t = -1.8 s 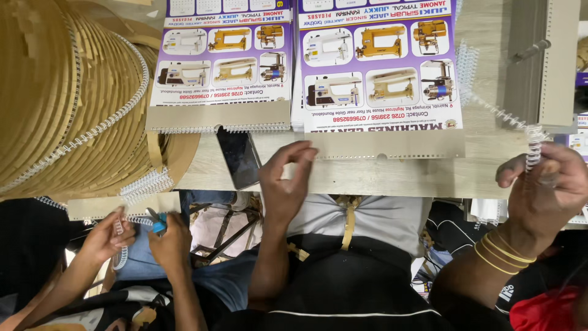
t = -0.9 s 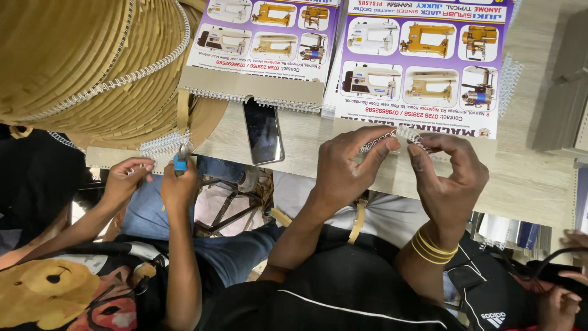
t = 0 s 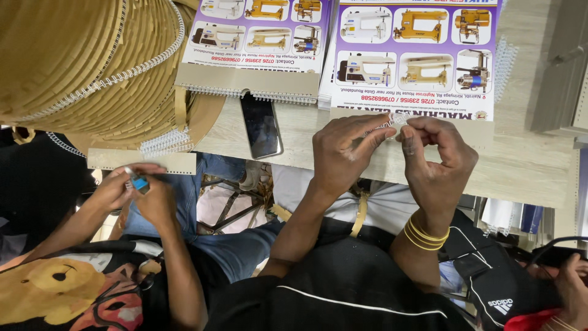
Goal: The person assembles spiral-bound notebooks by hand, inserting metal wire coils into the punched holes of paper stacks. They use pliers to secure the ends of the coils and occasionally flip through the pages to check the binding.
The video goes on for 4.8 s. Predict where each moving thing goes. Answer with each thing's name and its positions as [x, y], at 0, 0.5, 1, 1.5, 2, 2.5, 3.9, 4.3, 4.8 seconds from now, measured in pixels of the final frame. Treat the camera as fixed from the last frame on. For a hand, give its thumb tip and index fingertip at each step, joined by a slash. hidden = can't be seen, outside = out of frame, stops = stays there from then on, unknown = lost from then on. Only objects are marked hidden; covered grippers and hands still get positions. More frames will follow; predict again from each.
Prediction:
white wire binding coil: [393, 120] [397, 151] [423, 172] [446, 166] [438, 171] [446, 132] [428, 111] [430, 113] [428, 117]
left hand: [390, 128]/[389, 111] [389, 157]/[386, 148] [417, 186]/[409, 165] [437, 177]/[438, 166] [433, 183]/[432, 167] [440, 141]/[439, 128] [419, 116]/[422, 102] [419, 116]/[422, 108] [416, 118]/[420, 116]
right hand: [405, 122]/[411, 120] [408, 157]/[407, 158] [434, 172]/[449, 176] [458, 177]/[461, 173] [454, 183]/[440, 176] [462, 139]/[464, 131] [440, 122]/[437, 116] [438, 127]/[436, 117] [430, 129]/[428, 122]

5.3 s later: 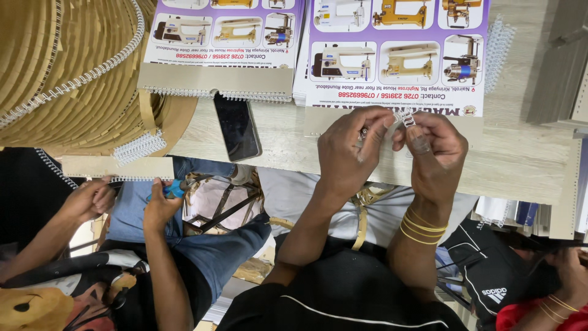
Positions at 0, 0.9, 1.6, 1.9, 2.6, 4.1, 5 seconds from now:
left hand: [386, 119]/[391, 112] [397, 123]/[403, 108] [393, 121]/[395, 114] [393, 123]/[389, 125] [401, 126]/[404, 122] [391, 121]/[390, 118] [395, 124]/[393, 113]
right hand: [411, 130]/[409, 120] [423, 129]/[417, 120] [418, 135]/[411, 127] [415, 132]/[412, 124] [424, 125]/[419, 120] [408, 125]/[422, 127] [416, 126]/[424, 119]

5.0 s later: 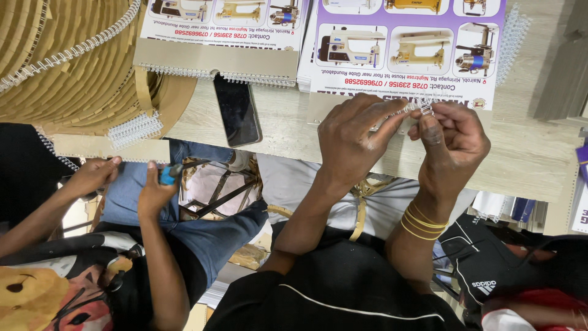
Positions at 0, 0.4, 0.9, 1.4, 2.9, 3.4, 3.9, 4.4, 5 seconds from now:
white wire binding coil: [417, 106] [411, 106] [412, 106] [413, 108] [413, 109] [414, 106] [416, 103] [402, 103] [413, 105]
left hand: [404, 113]/[404, 101] [396, 106]/[399, 105] [398, 113]/[398, 102] [400, 106]/[401, 102] [406, 112]/[403, 100] [405, 110]/[402, 98] [400, 105]/[399, 100] [392, 107]/[391, 102] [405, 116]/[400, 103]
right hand: [426, 117]/[434, 110] [415, 120]/[421, 108] [420, 116]/[425, 109] [416, 123]/[425, 111] [421, 120]/[424, 114] [421, 119]/[427, 112] [423, 117]/[431, 113] [407, 116]/[418, 119] [419, 114]/[432, 109]

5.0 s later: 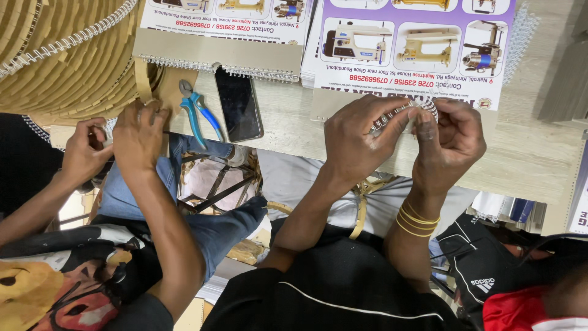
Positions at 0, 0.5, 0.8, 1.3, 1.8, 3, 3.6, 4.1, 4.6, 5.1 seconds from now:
white wire binding coil: [419, 103] [423, 103] [425, 106] [425, 103] [430, 106] [421, 109] [425, 109] [429, 110] [434, 116] [421, 107]
left hand: [410, 114]/[407, 101] [411, 112]/[410, 96] [413, 112]/[414, 99] [413, 115]/[414, 100] [418, 118]/[423, 107] [407, 120]/[410, 103] [406, 115]/[414, 101] [412, 118]/[417, 105] [408, 124]/[422, 109] [406, 112]/[411, 101]
right hand: [425, 113]/[438, 108] [437, 116]/[434, 107] [441, 112]/[435, 107] [433, 111]/[443, 105] [437, 113]/[443, 113] [430, 124]/[444, 122] [436, 122]/[442, 122] [445, 120]/[444, 117] [448, 127]/[438, 129] [424, 126]/[419, 114]

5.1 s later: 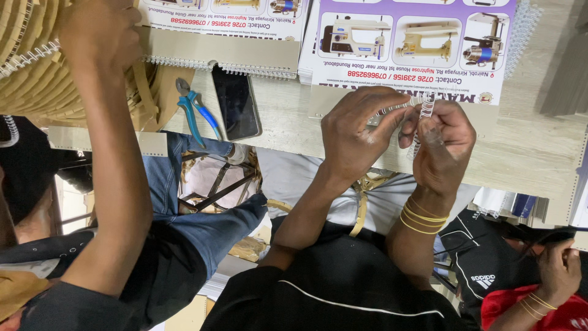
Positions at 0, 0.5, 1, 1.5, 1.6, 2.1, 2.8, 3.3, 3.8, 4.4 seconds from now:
left hand: [405, 107]/[411, 96] [402, 105]/[407, 98] [402, 107]/[407, 102] [411, 109]/[414, 107] [412, 112]/[415, 106] [406, 105]/[411, 106] [403, 101]/[407, 92] [417, 111]/[410, 92] [409, 108]/[413, 95] [401, 108]/[411, 103]
right hand: [424, 121]/[419, 110] [429, 117]/[421, 106] [416, 120]/[428, 110] [427, 111]/[448, 111] [428, 111]/[448, 110] [426, 107]/[446, 106] [430, 110]/[443, 105] [435, 114]/[444, 109] [434, 113]/[443, 110] [426, 113]/[440, 109]

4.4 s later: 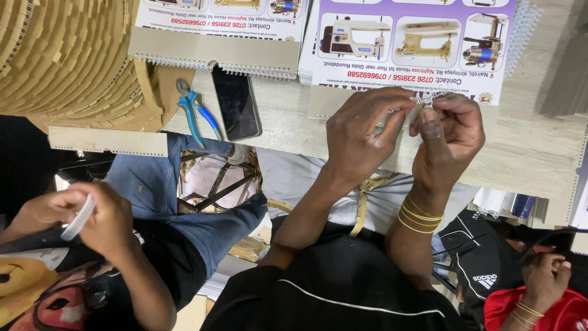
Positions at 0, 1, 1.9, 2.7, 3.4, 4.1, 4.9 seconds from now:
white wire binding coil: [424, 99] [423, 123] [436, 122] [488, 160] [399, 192] [468, 173] [473, 143]
white wire binding coil: hidden hidden [531, 96] [533, 82] stops
punched grey cardboard strip: [402, 110] [402, 110] [402, 110] [399, 123] [393, 154] [431, 136] [427, 116]
purple sewing machine calendar: [410, 34] [410, 34] [410, 34] [407, 44] [404, 52] [418, 44] [420, 37]
left hand: [401, 108]/[411, 103] [419, 131]/[421, 119] [437, 133]/[436, 119] [311, 112]/[300, 99] [309, 122]/[317, 122] [314, 115]/[320, 107] [319, 113]/[326, 124]
right hand: [426, 112]/[440, 108] [433, 114]/[433, 110] [523, 123]/[513, 119] [532, 161]/[488, 151] [382, 185]/[362, 171] [485, 152]/[467, 172] [457, 122]/[447, 148]

